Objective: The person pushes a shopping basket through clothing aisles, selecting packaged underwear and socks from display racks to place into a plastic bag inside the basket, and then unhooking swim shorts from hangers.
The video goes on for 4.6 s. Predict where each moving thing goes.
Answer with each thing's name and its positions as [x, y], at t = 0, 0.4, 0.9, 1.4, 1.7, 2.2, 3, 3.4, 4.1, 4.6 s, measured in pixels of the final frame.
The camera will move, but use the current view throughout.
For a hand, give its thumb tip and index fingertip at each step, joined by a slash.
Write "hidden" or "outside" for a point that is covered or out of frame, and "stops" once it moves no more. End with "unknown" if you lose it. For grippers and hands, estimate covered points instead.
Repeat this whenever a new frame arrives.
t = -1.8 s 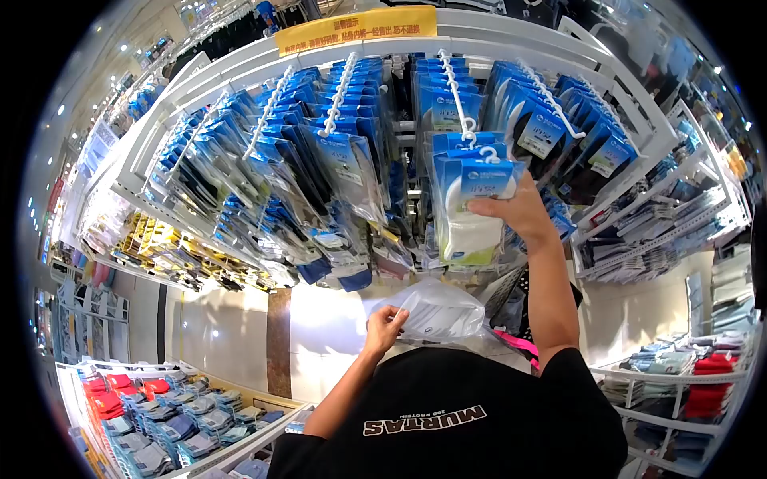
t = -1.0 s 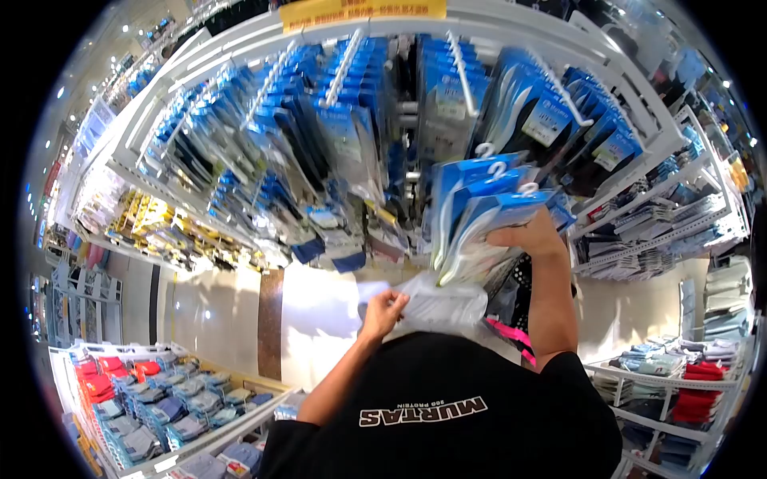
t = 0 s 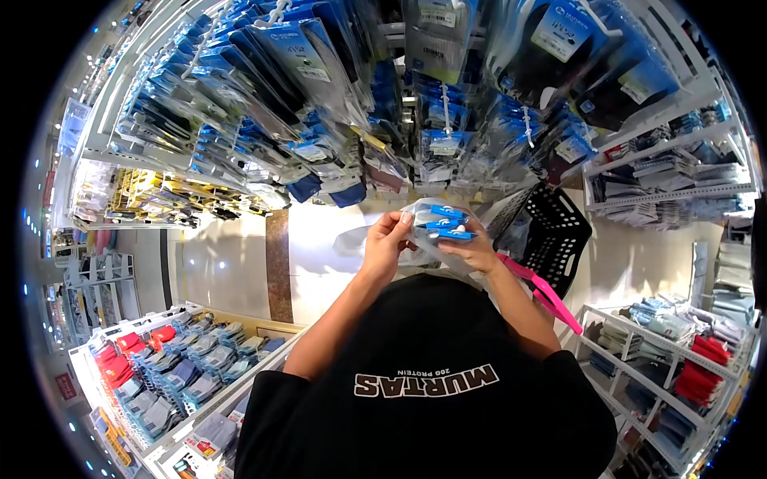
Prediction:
bunch of white sock packs with blue headers: [439, 225] [432, 232] [423, 236] [415, 244] [416, 252] [414, 251] [411, 249] [414, 242] [423, 243] hidden
bunch of gray sock packs with blue headers: [436, 36] [436, 36] [436, 36] [437, 24] [426, 33] [430, 37] [474, 114] [485, 113] [493, 157] [475, 222]
translucent plastic bag: [425, 237] [429, 238] [426, 241] [421, 245] [422, 252] [419, 254] [417, 251] [420, 247] [425, 245] [426, 242]
left hand: [406, 215]/[410, 220] [410, 224]/[412, 226] [393, 223]/[399, 224] [369, 230]/[375, 229] [382, 242]/[387, 241] [385, 243]/[391, 243] [390, 235]/[395, 237] [388, 234]/[394, 236] [395, 230]/[400, 232] [392, 222]/[397, 223]
right hand: [438, 251]/[443, 214] [436, 248]/[447, 216] [437, 222]/[430, 201] [428, 7]/outside [423, 5]/outside [421, 3]/outside [464, 70]/[455, 37] [469, 56]/[462, 33] [491, 154]/[497, 75] [481, 239]/[521, 190]

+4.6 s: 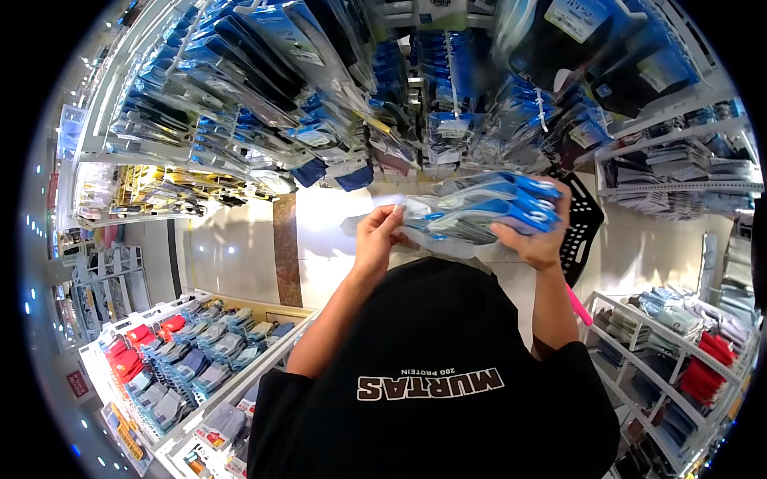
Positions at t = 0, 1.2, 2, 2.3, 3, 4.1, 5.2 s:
bunch of gray sock packs with blue headers: [485, 210] [449, 192] [455, 194] [437, 208] [406, 219] [429, 232] [427, 227]
small bunch of light gray sock packs with blue headers: [441, 10] [441, 10] [441, 10] [441, 10] [441, 10] [441, 10] [487, 66]
left hand: [398, 209]/[404, 210] [406, 212]/[405, 216] [407, 227]/[403, 223] [396, 214]/[395, 214] [395, 205]/[399, 203] [396, 231]/[398, 233] [395, 224]/[397, 226]
right hand: [492, 230]/[535, 179] [450, 203]/[484, 182] [473, 185]/[491, 183] [442, 214]/[463, 194] [403, 239]/[407, 203] outside [483, 55]/[477, 20]

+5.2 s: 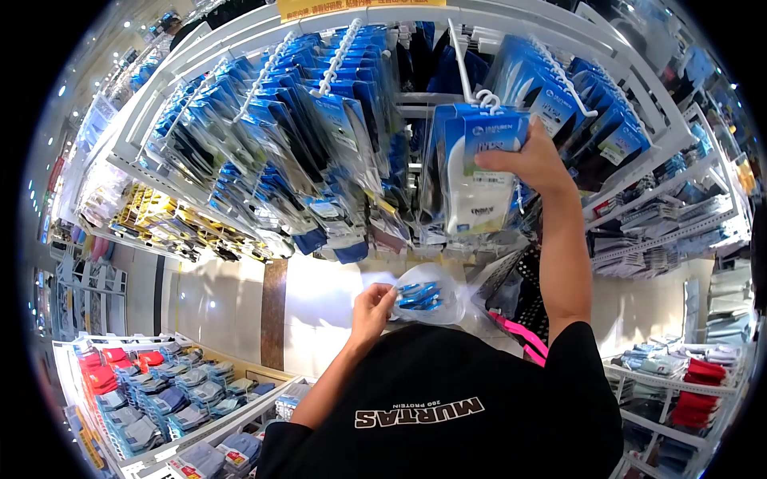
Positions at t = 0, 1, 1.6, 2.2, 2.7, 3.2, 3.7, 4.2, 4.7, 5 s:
small bunch of light gray sock packs with blue headers: [479, 170] [440, 280] [417, 291] [420, 285] [453, 285] [526, 264] hidden hidden hidden hidden
translucent plastic bag: [428, 296] [431, 298] [417, 295] [429, 291] [462, 288] [522, 271] [566, 300] [530, 310] [546, 317] [565, 323]
black shopping basket with pink handle: [518, 299] [518, 299] [518, 299] [518, 299] [518, 299] [518, 299] [518, 299] [518, 299] [518, 299] [587, 315]
left hand: [395, 291]/[395, 294] [397, 284]/[397, 285] [386, 281]/[386, 284] [400, 275]/[398, 277] [433, 280]/[432, 283] [503, 263]/[504, 261] [443, 321]/[441, 323] [457, 313]/[453, 314] [564, 359]/[575, 342] [546, 366]/[552, 357]
right hand: [477, 162]/[475, 133] [453, 290]/[449, 264] [424, 295]/[421, 282] [428, 295]/[431, 276] [450, 327]/[454, 313] [535, 294]/[538, 294] [593, 291]/[596, 292] [548, 327]/[549, 325] [528, 321]/[528, 321] [563, 354]/[559, 352]

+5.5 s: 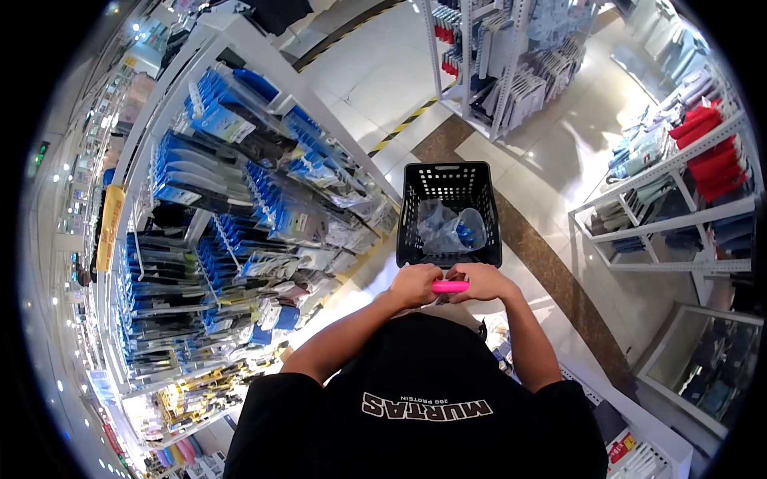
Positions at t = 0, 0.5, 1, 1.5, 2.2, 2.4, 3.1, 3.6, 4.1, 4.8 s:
translucent plastic bag: [460, 232] [458, 207] [429, 153] [416, 117] [428, 82] [423, 79] [394, 71] [363, 72] [341, 66] [307, 62]
black shopping basket with pink handle: [449, 216] [447, 195] [431, 157] [416, 131] [398, 112] [395, 110] [376, 103] [358, 100] [338, 97] [303, 103]
left hand: [438, 290]/[437, 281] [445, 248]/[442, 243] [441, 172]/[437, 168] [427, 129]/[421, 123] [424, 92]/[416, 90] [420, 88]/[411, 86] [390, 76]/[382, 76] [366, 62]/[358, 63] [345, 53]/[339, 55] [311, 46]/[307, 51]
right hand: [454, 302]/[452, 278] [463, 241]/[469, 242] [457, 163]/[461, 162] [436, 113]/[440, 111] [436, 84]/[435, 78] [431, 79]/[429, 74] [403, 65]/[400, 61] [375, 57]/[375, 51] [351, 46]/[352, 41] [312, 42]/[310, 40]

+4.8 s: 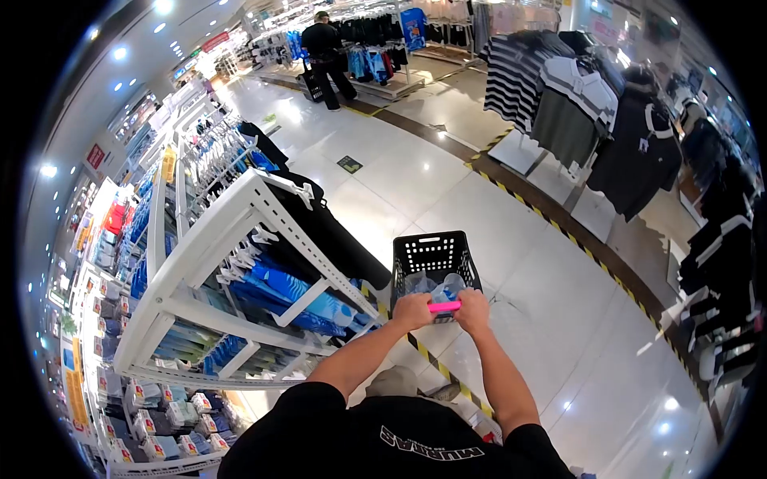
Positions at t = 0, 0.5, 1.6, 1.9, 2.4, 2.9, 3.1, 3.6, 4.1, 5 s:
translucent plastic bag: [446, 290] [431, 236] [392, 172] [401, 148] [410, 135] [389, 142] [380, 145] [359, 166] [313, 109] [313, 109]
black shopping basket with pink handle: [434, 271] [412, 221] [378, 162] [387, 138] [396, 125] [375, 135] [364, 141] [346, 162] [309, 98] [309, 98]
black swim shorts on white clip hanger: [333, 245] [333, 245] [333, 245] [333, 245] [333, 245] [333, 245] [333, 245] [308, 235] [308, 226] [310, 185]
left hand: [435, 312]/[428, 304] [436, 268]/[429, 264] [414, 201]/[408, 201] [411, 186]/[405, 187] [414, 180]/[406, 181] [400, 169]/[388, 166] [398, 211]/[393, 216] [364, 247]/[348, 259] [365, 237]/[352, 235] [371, 230]/[368, 235]
right hand: [457, 304]/[460, 302] [455, 260]/[458, 258] [426, 194]/[429, 191] [420, 180]/[423, 177] [418, 172]/[418, 169] [407, 167]/[404, 162] [401, 163]/[401, 161] [393, 163]/[393, 160] [316, 149]/[306, 142] [290, 137]/[280, 134]

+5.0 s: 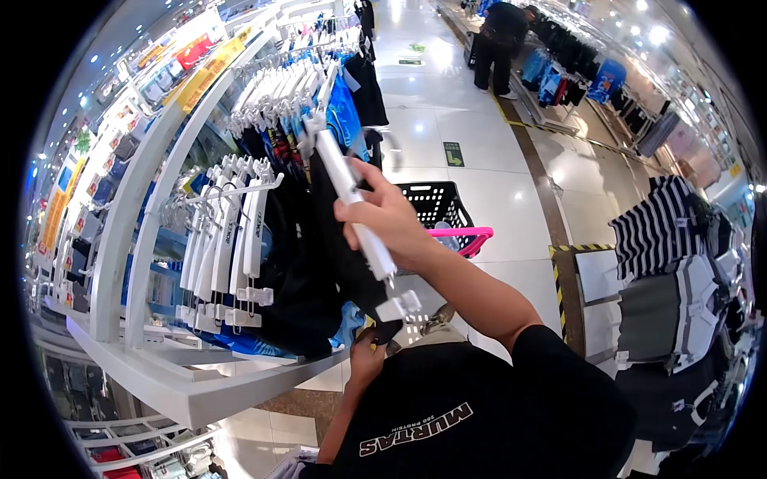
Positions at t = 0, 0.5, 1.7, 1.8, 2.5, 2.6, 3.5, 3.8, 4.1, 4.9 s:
translucent plastic bag: [402, 234] [402, 234] [402, 234] [402, 234] [402, 234] [402, 234] [402, 234] [429, 224] [436, 222] [493, 164]
black shopping basket with pink handle: [431, 216] [431, 216] [431, 216] [431, 216] [431, 216] [431, 216] [431, 216] [431, 216] [429, 187] [513, 120]
black swim shorts on white clip hanger: [354, 245] [430, 254] [450, 256] [452, 258] [408, 285] [395, 283] [326, 273] [325, 259] stops
left hand: [387, 336]/[382, 333] [396, 329]/[399, 317] [388, 315]/[399, 305] [394, 315]/[404, 302] [391, 318]/[388, 305] [389, 315]/[388, 309] [349, 323]/[348, 320] [368, 375]/[365, 376] [363, 388]/[359, 392] [384, 184]/[374, 182]
right hand: [342, 214]/[347, 165] [463, 230]/[438, 202] [525, 213]/[507, 228] [526, 213]/[505, 222] [437, 221]/[426, 199] [406, 219]/[399, 188] [298, 230]/[299, 194] [413, 237]/[417, 218] [449, 239]/[456, 231] [442, 183]/[452, 182]

